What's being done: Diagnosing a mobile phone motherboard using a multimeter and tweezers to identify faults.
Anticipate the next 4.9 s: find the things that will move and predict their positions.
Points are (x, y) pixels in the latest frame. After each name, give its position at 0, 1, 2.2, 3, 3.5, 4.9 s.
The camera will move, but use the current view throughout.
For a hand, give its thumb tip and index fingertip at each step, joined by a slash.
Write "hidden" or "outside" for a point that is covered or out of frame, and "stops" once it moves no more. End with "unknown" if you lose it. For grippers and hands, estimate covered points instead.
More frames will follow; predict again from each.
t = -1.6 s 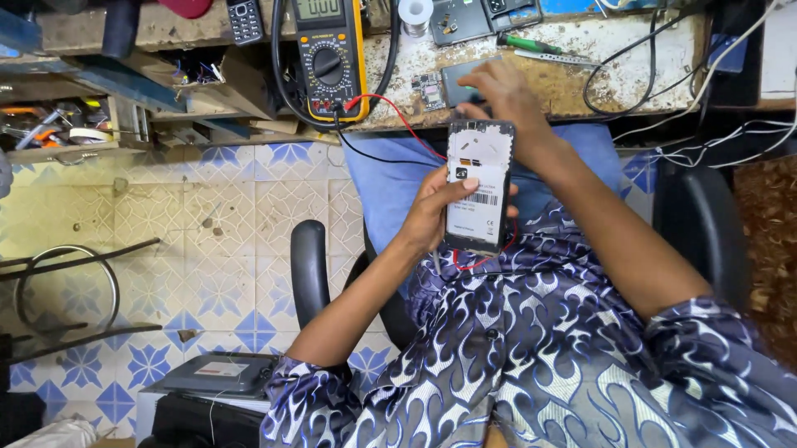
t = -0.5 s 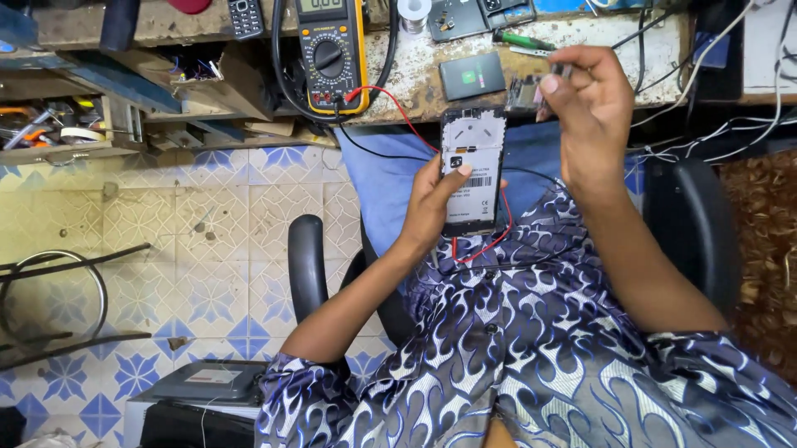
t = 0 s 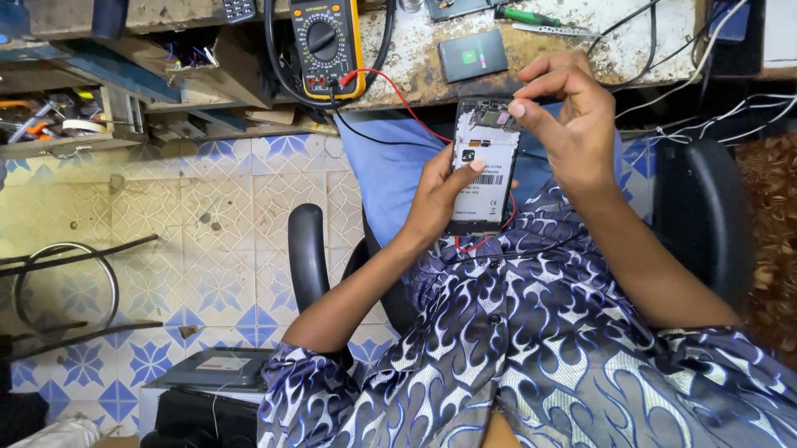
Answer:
left hand: (481, 161)/(492, 143) (485, 164)/(492, 148) (486, 162)/(493, 146) (487, 166)/(494, 152) (486, 168)/(495, 154) (464, 151)/(482, 135)
right hand: (512, 101)/(521, 98) (510, 104)/(513, 105) (511, 104)/(514, 107) (507, 102)/(511, 103) (508, 103)/(513, 102) (494, 120)/(491, 91)

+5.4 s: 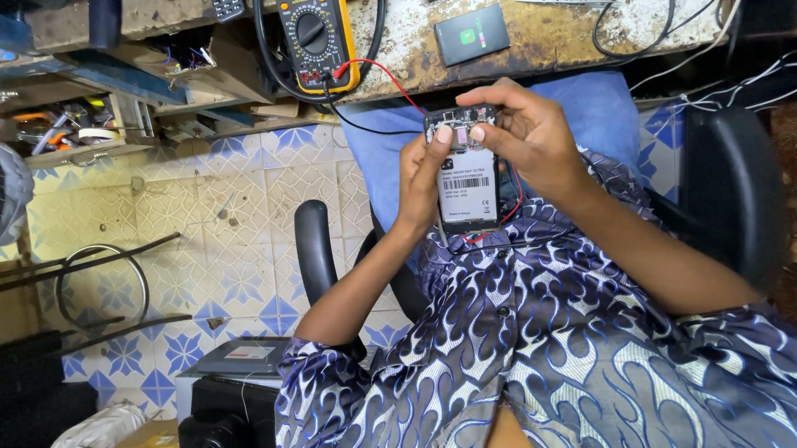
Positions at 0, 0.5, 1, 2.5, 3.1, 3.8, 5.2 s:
opened phone chassis with white label: (466, 169) (464, 176) (461, 172) (443, 145) stops
phone motherboard with pink sticker: (462, 131) (458, 133) (452, 129) (430, 112) stops
left hand: (444, 134)/(464, 144) (449, 128)/(449, 157) (442, 124)/(445, 150) (406, 126)/(426, 145) stops
right hand: (471, 128)/(461, 100) (468, 129)/(455, 103) (479, 116)/(459, 100) (456, 152)/(437, 140) (457, 149)/(437, 134) stops

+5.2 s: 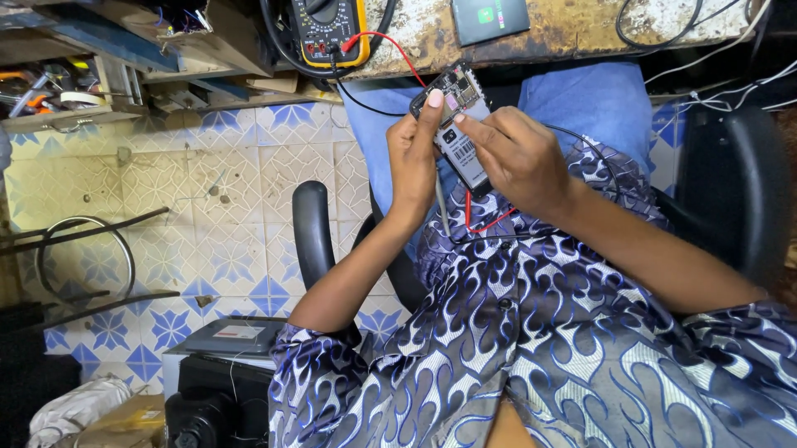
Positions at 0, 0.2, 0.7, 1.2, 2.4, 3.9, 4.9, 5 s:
opened phone chassis with white label: (461, 129) (459, 128) (462, 130) (460, 130) (459, 130) (455, 136) (436, 145) (436, 144)
phone motherboard with pink sticker: (452, 96) (450, 95) (454, 96) (454, 96) (453, 95) (439, 99) (439, 109) (438, 109)
metal tweezers: hidden hidden hidden hidden hidden (624, 3) (520, 164) (518, 161)
left hand: (428, 106)/(443, 130) (424, 108)/(442, 125) (428, 108)/(442, 126) (431, 105)/(446, 124) (427, 107)/(443, 120) (421, 91)/(453, 87) (424, 100)/(446, 85) (424, 100)/(446, 85)
right hand: (480, 134)/(456, 117) (474, 134)/(455, 115) (466, 139)/(448, 117) (473, 138)/(449, 125) (472, 137)/(452, 114) outside (496, 170)/(513, 154) (496, 169)/(512, 152)

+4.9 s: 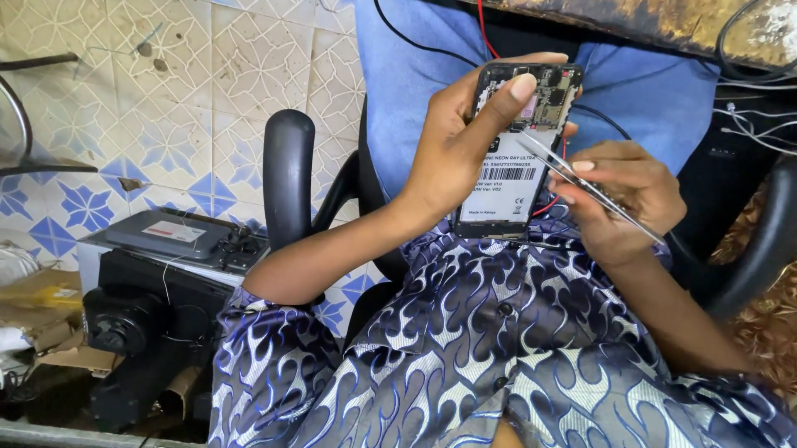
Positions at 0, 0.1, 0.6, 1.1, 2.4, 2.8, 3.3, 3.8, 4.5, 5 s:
opened phone chassis with white label: (514, 151) (515, 151) (517, 153) (519, 156) (518, 160) (517, 161) (536, 155) (548, 156) (554, 161) (567, 168)
phone motherboard with pink sticker: (538, 101) (539, 101) (542, 103) (547, 109) (553, 117) (553, 118) (565, 116) (574, 118) (581, 116) (589, 122)
metal tweezers: (594, 190) (596, 189) (601, 183) (613, 172) (624, 148) (625, 146) (649, 140) (659, 142) (691, 178) (652, 213)
left hand: (528, 85)/(557, 61) (529, 86)/(558, 62) (531, 88)/(563, 65) (540, 93)/(572, 76) (547, 97)/(576, 91) (549, 100)/(574, 97) (550, 166)/(596, 67) (546, 150)/(599, 62) (576, 153)/(601, 65) (586, 164)/(607, 68)
right hand: (559, 186)/(588, 173) (564, 189)/(591, 172) (570, 185)/(588, 166) (594, 162)/(601, 154) (594, 137)/(604, 141) (597, 136)/(607, 142) (619, 128)/(632, 137) (623, 126)/(635, 131) (664, 176)/(668, 149) (621, 205)/(629, 185)

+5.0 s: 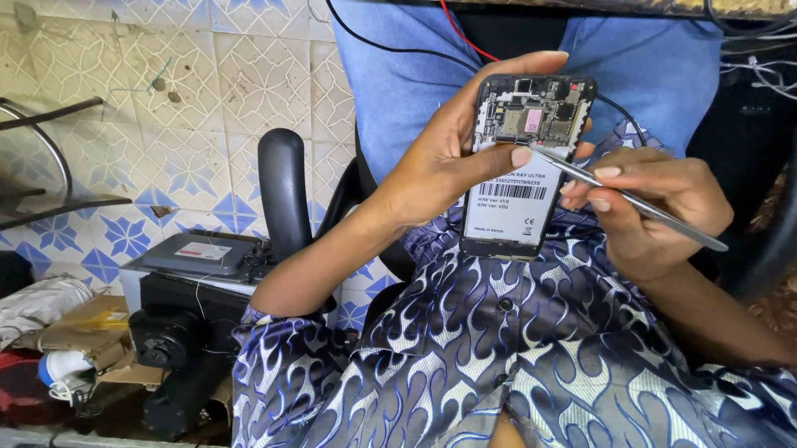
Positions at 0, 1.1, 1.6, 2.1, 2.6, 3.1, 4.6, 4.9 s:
opened phone chassis with white label: (522, 163) (519, 164) (521, 162) (526, 168) (539, 177) stops
phone motherboard with pink sticker: (537, 116) (536, 120) (536, 120) (546, 125) (565, 136) (564, 147) stops
metal tweezers: (628, 197) (625, 196) (627, 198) (638, 208) (669, 153) (649, 153) stops
left hand: (535, 158)/(552, 58) (533, 156)/(549, 63) (532, 151)/(551, 63) (538, 158)/(550, 64) (550, 168)/(557, 72) (547, 177)/(560, 81) (553, 178)/(565, 85) (552, 172)/(569, 94)
right hand: (595, 191)/(603, 170) (591, 188)/(600, 170) (587, 185)/(594, 169) (621, 192)/(618, 183) (605, 176)/(641, 132) (600, 169)/(621, 137) stops

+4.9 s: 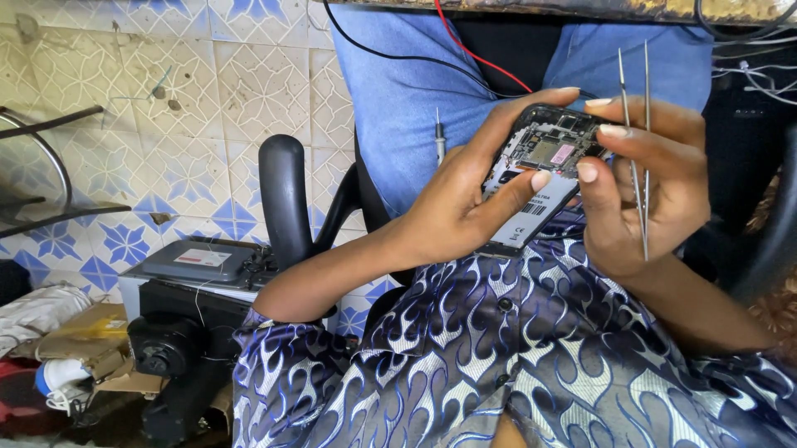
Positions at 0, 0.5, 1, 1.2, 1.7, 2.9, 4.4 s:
metal tweezers: (639, 152) (637, 160) (647, 157) (644, 160) (637, 161) (638, 159) (617, 152)
left hand: (548, 170)/(563, 93) (540, 176)/(554, 121) (549, 182)/(558, 116) (550, 178)/(559, 124) (548, 179)/(562, 129) stops
right hand: (592, 163)/(612, 136) (589, 169)/(610, 146) (599, 160)/(616, 139) (594, 162)/(612, 141) (590, 160)/(608, 144) (594, 161)/(604, 140) (584, 174)/(594, 136)

